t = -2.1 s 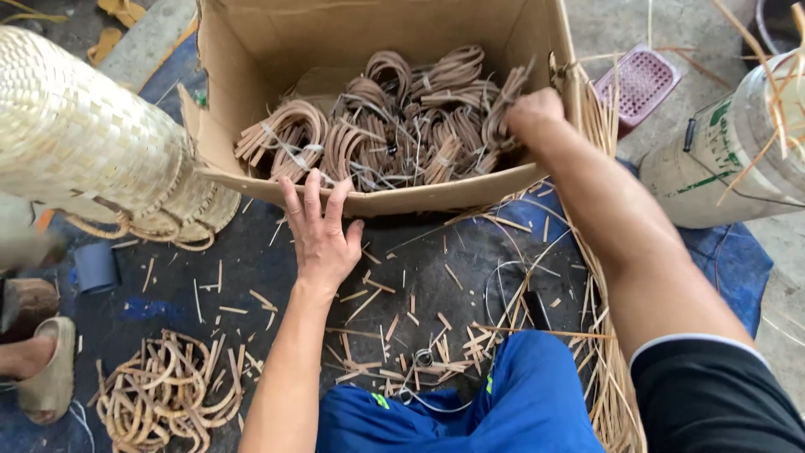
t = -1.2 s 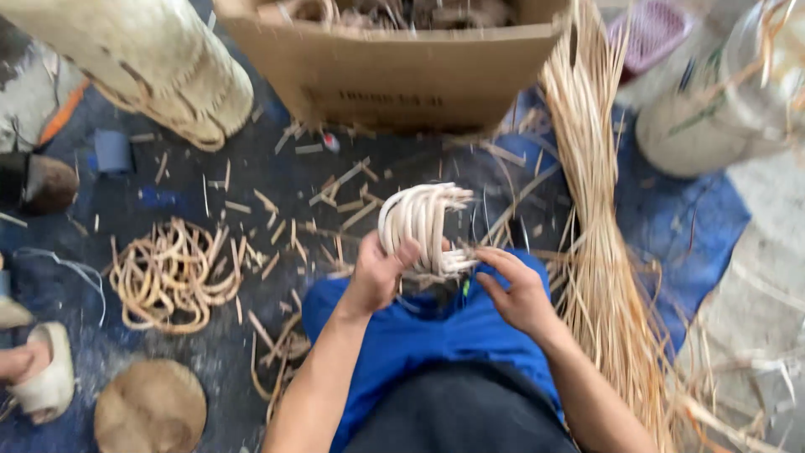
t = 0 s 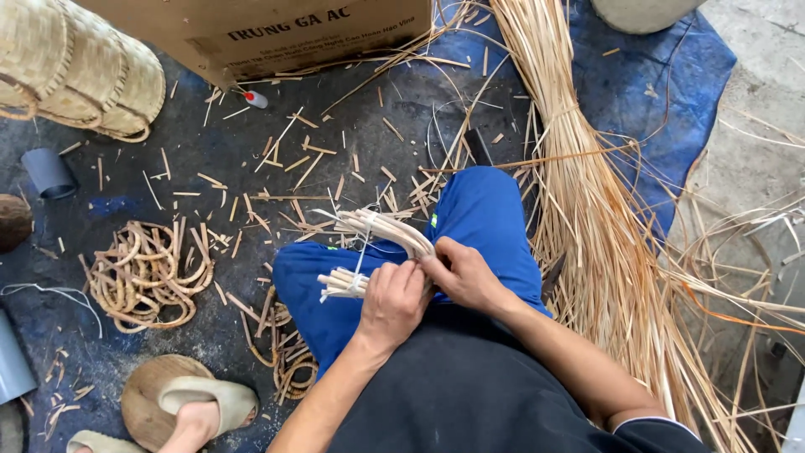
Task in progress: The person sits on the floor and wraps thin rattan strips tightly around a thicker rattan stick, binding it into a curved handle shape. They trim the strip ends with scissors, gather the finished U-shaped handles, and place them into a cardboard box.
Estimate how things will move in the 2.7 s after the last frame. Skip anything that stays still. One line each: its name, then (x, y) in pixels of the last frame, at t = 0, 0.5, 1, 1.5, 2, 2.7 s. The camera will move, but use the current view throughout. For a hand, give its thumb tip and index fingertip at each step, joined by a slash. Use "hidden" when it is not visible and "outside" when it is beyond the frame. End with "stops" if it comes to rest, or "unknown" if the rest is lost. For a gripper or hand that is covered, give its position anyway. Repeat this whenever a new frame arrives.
tied bundle of U-shaped rattan sticks: (381, 248) (412, 248) (427, 252) (419, 247) (411, 237) (392, 198)
U-shaped rattan stick: hidden hidden hidden hidden (470, 290) (394, 268)
left hand: (434, 284)/(424, 266) (446, 289)/(439, 269) (439, 280)/(431, 269) (431, 282)/(430, 264) (423, 261)/(418, 255) (368, 231)/(378, 224)
right hand: (424, 258)/(437, 264) (442, 271)/(440, 272) (475, 245)/(476, 249) (442, 280)/(440, 274) (479, 301)/(484, 307) (450, 241)/(449, 234)

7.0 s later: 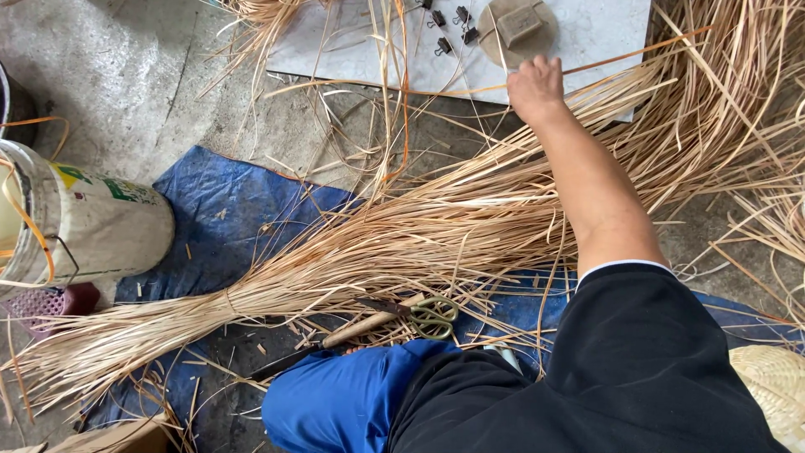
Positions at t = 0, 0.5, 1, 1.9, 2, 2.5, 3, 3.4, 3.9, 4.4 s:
long thin orange rattan strip: (566, 72) (485, 76) (462, 85) (262, 431) (275, 419) (265, 399) outside outside outside outside
right hand: (519, 86)/(519, 86) (525, 85)/(527, 84) (500, 97)/(506, 93) (308, 422)/(298, 422) (321, 413)/(312, 410) (301, 416)/(306, 408) outside outside outside outside

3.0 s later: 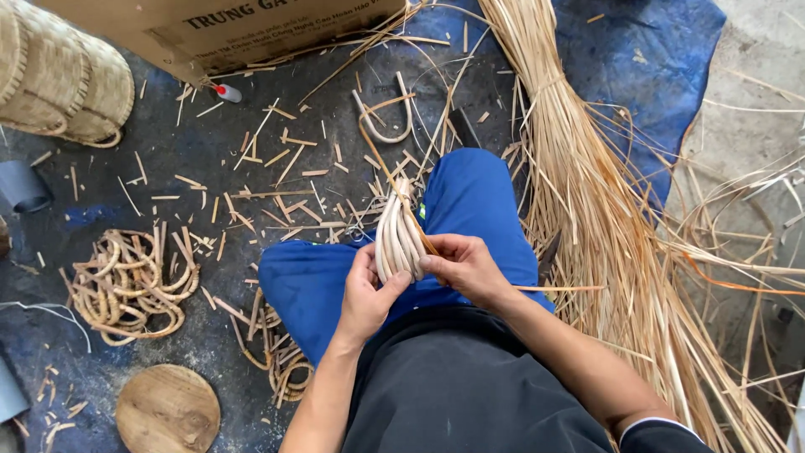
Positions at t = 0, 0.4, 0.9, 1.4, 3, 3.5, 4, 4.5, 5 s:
tied bundle of U-shaped rattan sticks: (399, 237) (405, 232) (350, 196) (364, 205) stops
U-shaped rattan stick: hidden hidden (459, 272) (381, 340) (296, 296) (315, 291) (409, 292) (453, 300) (455, 309)
long thin orange rattan strip: (434, 252) (441, 262) (501, 221) (438, 225) (493, 284) (501, 267) (505, 266) (510, 265) (494, 320)
left hand: (405, 274)/(390, 242) (422, 258)/(408, 246) (385, 233)/(360, 215) (384, 260)/(402, 263) (259, 238)/(265, 234) (286, 236)/(288, 242) (420, 284)/(420, 282) (458, 318)/(466, 304) (474, 328)/(476, 297)
right hand: (422, 260)/(413, 246) (437, 264)/(444, 262) (478, 275)/(470, 268) (468, 268)/(460, 260) unknown

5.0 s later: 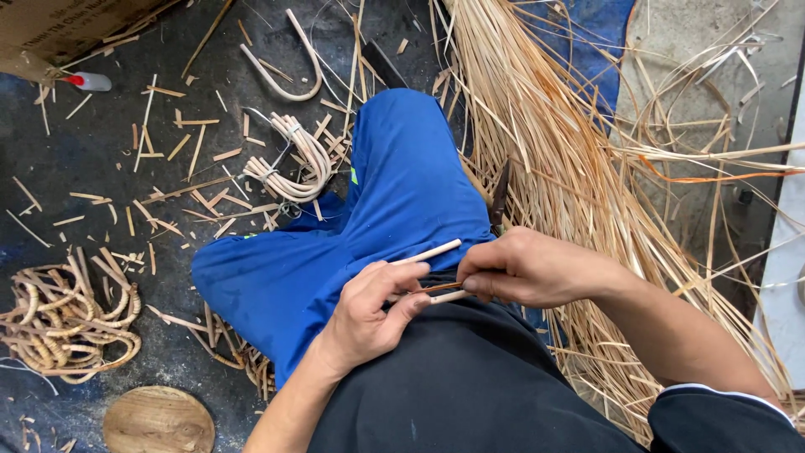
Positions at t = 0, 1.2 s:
U-shaped rattan stick: (402, 283) (170, 315)
long thin orange rattan strip: (447, 287) (383, 247)
left hand: (426, 299)/(422, 268) (147, 304)/(151, 314)
right hand: (471, 286)/(463, 284) (655, 195)/(653, 185)

